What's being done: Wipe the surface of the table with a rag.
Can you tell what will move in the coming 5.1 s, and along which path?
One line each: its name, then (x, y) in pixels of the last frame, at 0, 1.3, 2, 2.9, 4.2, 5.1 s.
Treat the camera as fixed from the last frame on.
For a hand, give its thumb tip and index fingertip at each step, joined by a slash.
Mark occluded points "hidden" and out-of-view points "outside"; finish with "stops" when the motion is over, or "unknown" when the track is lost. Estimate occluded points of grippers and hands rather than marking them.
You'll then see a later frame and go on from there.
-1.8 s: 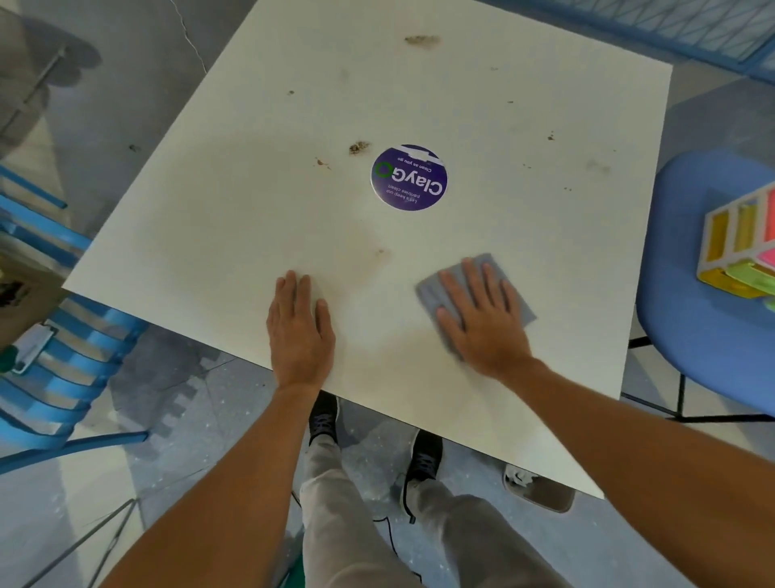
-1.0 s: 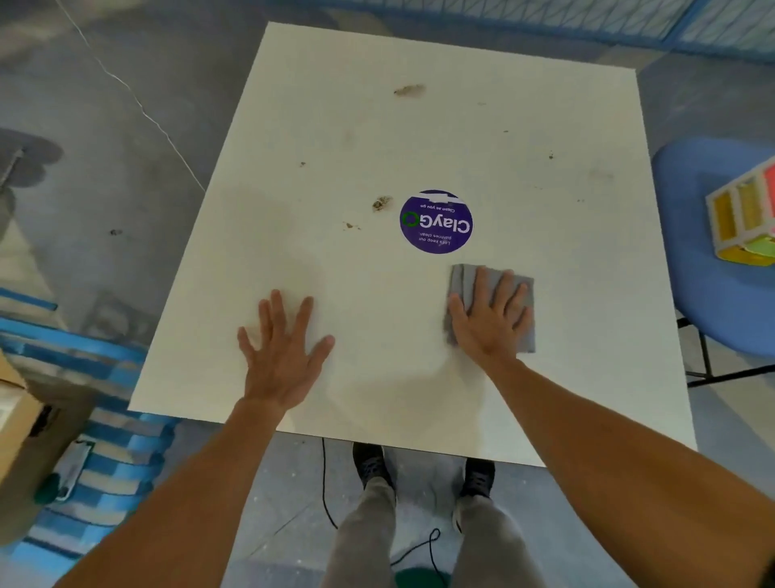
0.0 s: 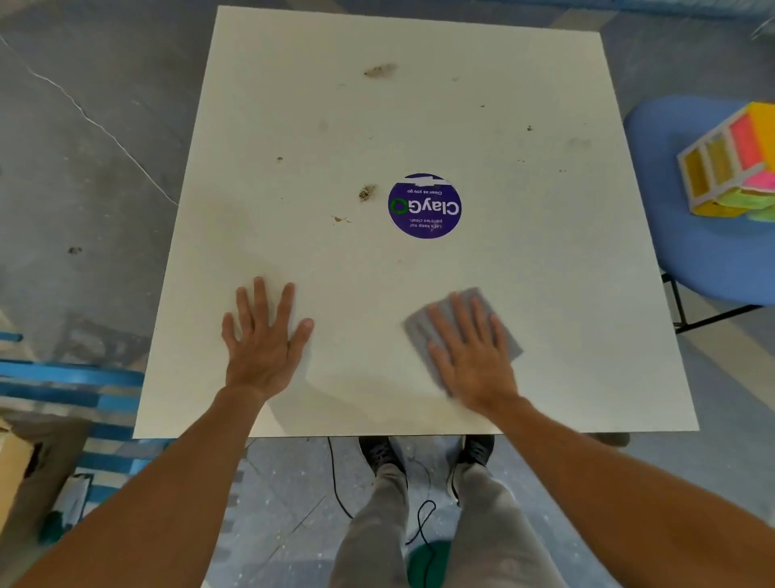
folded gray rag: (463, 338) (436, 280) (357, 282) (285, 281) (273, 215) (333, 233)
left hand: (304, 322)/(286, 285) (298, 304)/(277, 268) (385, 280)/(376, 257) (319, 279)/(296, 247) (298, 231)/(307, 205) (356, 251)/(368, 225)
right hand: (438, 346)/(441, 306) (404, 274)/(426, 242) (433, 278)/(443, 249) (410, 261)/(434, 227) (426, 251)/(440, 232) (428, 252)/(442, 233)

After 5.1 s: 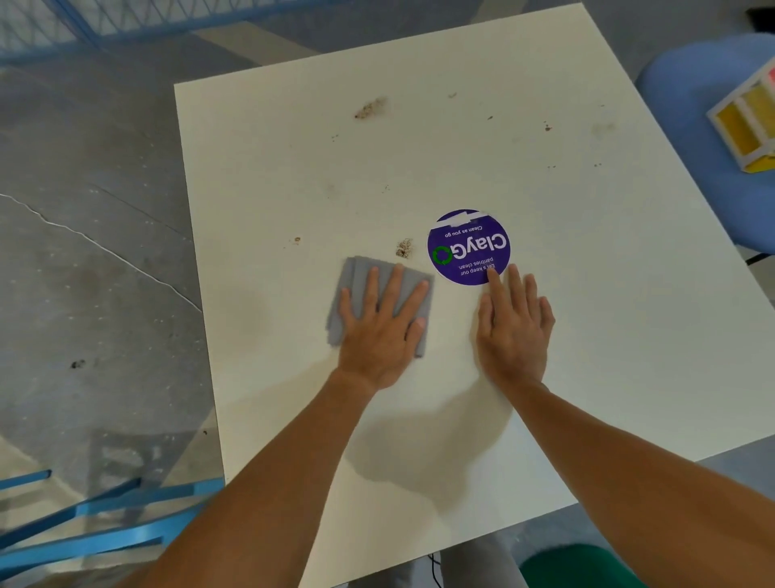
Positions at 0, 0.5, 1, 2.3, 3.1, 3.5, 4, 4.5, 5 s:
folded gray rag: (381, 307) (354, 303) (326, 301) (259, 258) (256, 278) (297, 307) (315, 324) (380, 328) (452, 360)
left hand: (414, 321)/(415, 286) (390, 307)/(381, 272) (363, 301)/(352, 264) (300, 251)/(281, 219) (294, 288)/(293, 250) (337, 325)/(337, 284) (360, 328)/(345, 290) (423, 339)/(412, 295) (385, 318)/(397, 296)
right hand: (492, 300)/(498, 272) (494, 300)/(499, 272) (502, 308)/(500, 272) (363, 325)/(355, 238) (372, 318)/(357, 240) (390, 328)/(383, 291) (440, 341)/(500, 280) (503, 353)/(518, 307) (507, 329)/(528, 302)

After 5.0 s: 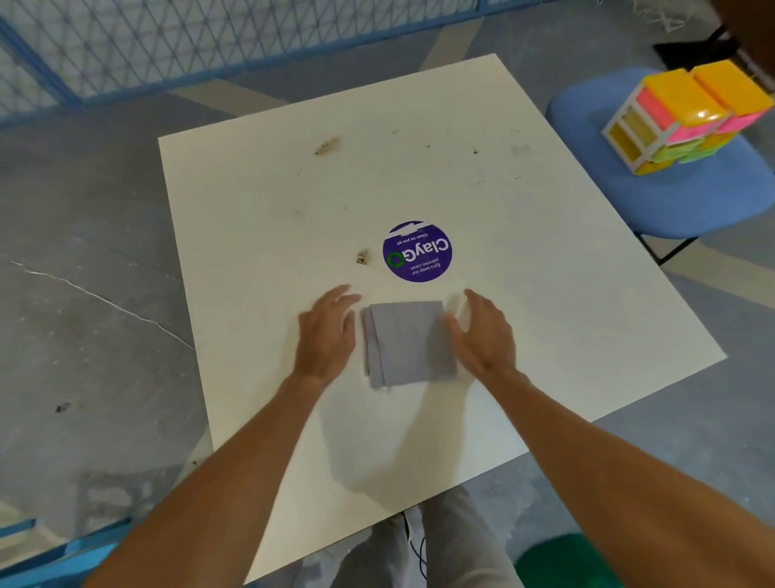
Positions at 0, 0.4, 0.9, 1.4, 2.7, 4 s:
folded gray rag: (408, 343) (439, 336) (403, 306) (408, 265) (334, 288) (295, 299)
left hand: (348, 312)/(358, 294) (333, 316)/(313, 286) (319, 304)/(297, 275) (277, 300)/(253, 279) (240, 309)/(217, 291) (216, 354)/(187, 341)
right hand: (451, 313)/(468, 291) (405, 347)/(422, 308) (371, 323)/(380, 286) (380, 273)/(395, 242) (316, 296)/(325, 265) (281, 306)/(280, 274)

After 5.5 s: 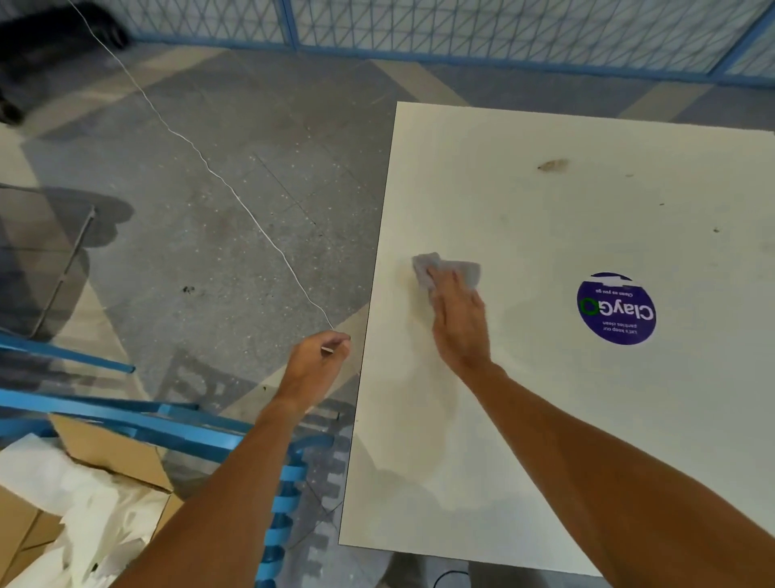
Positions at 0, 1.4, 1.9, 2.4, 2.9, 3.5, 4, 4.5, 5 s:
folded gray rag: (447, 285) (510, 305) (517, 288) (465, 255) (471, 229) (461, 248) (479, 231) (462, 202) (483, 235)
left hand: (348, 341)/(353, 337) (527, 324)/(544, 298) (540, 307)/(546, 276) (495, 270)/(485, 242) (493, 246)/(491, 217) (482, 271)/(486, 238) (499, 259)/(505, 228) (476, 227)/(489, 199) (489, 265)/(515, 239)
right hand: (440, 291)/(431, 265) (601, 318)/(601, 298) (586, 305)/(600, 283) (565, 298)/(594, 280) (547, 284)/(590, 274) (551, 304)/(587, 285) (553, 299)/(584, 287) (537, 299)/(575, 295) (538, 304)/(580, 294)

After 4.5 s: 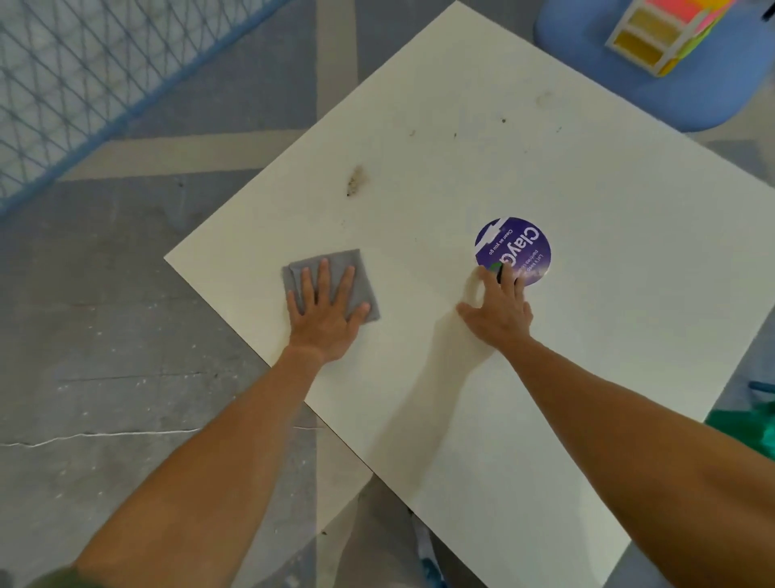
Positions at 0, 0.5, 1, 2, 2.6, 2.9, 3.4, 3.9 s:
folded gray rag: (331, 293) (376, 302) (338, 286) (344, 281) (317, 282) (245, 243) (307, 255) (331, 246)
left hand: (365, 303)/(346, 266) (407, 322)/(400, 278) (366, 307)/(363, 265) (357, 312)/(372, 276) (344, 313)/(346, 268) (280, 260)/(266, 223) (322, 284)/(334, 244) (355, 273)/(360, 233)
right hand: (464, 305)/(481, 272) (468, 308)/(483, 268) (419, 303)/(448, 266) (425, 295)/(453, 259) (399, 294)/(431, 257) (382, 293)/(430, 259) (381, 293)/(435, 256) (410, 305)/(457, 268)

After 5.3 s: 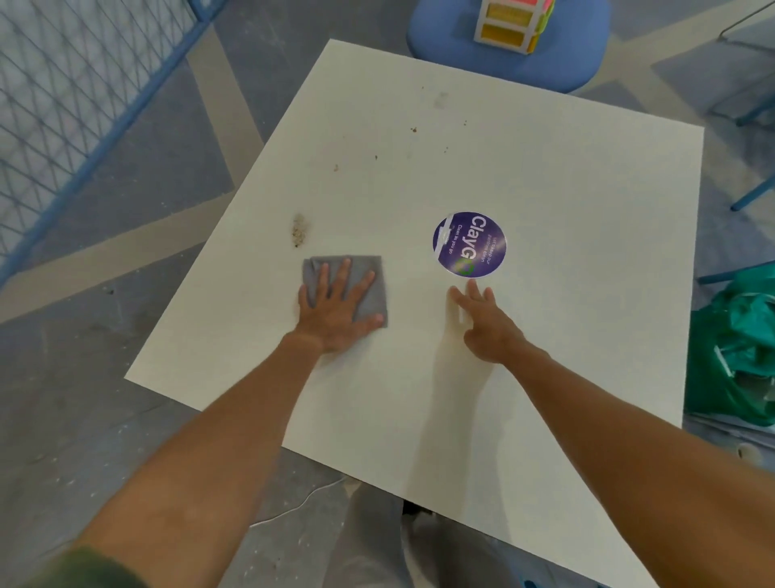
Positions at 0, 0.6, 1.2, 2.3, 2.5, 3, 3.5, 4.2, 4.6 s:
folded gray rag: (344, 292) (348, 299) (391, 320) (296, 281) (341, 253) (231, 267) (224, 276) (371, 238) (217, 248)
left hand: (382, 316)/(367, 270) (391, 317)/(368, 272) (281, 280)/(287, 267) (190, 235)/(219, 253) (185, 231)/(218, 247) (132, 255)/(169, 270) (151, 238)/(187, 253) (210, 231)/(223, 263) (169, 235)/(201, 250)
right hand: (481, 331)/(455, 286) (489, 331)/(464, 290) (354, 318)/(383, 287) (279, 291)/(285, 260) (317, 254)/(338, 229) (219, 289)/(215, 248) (207, 295)/(206, 255) (346, 231)/(377, 211) (200, 250)/(202, 226)

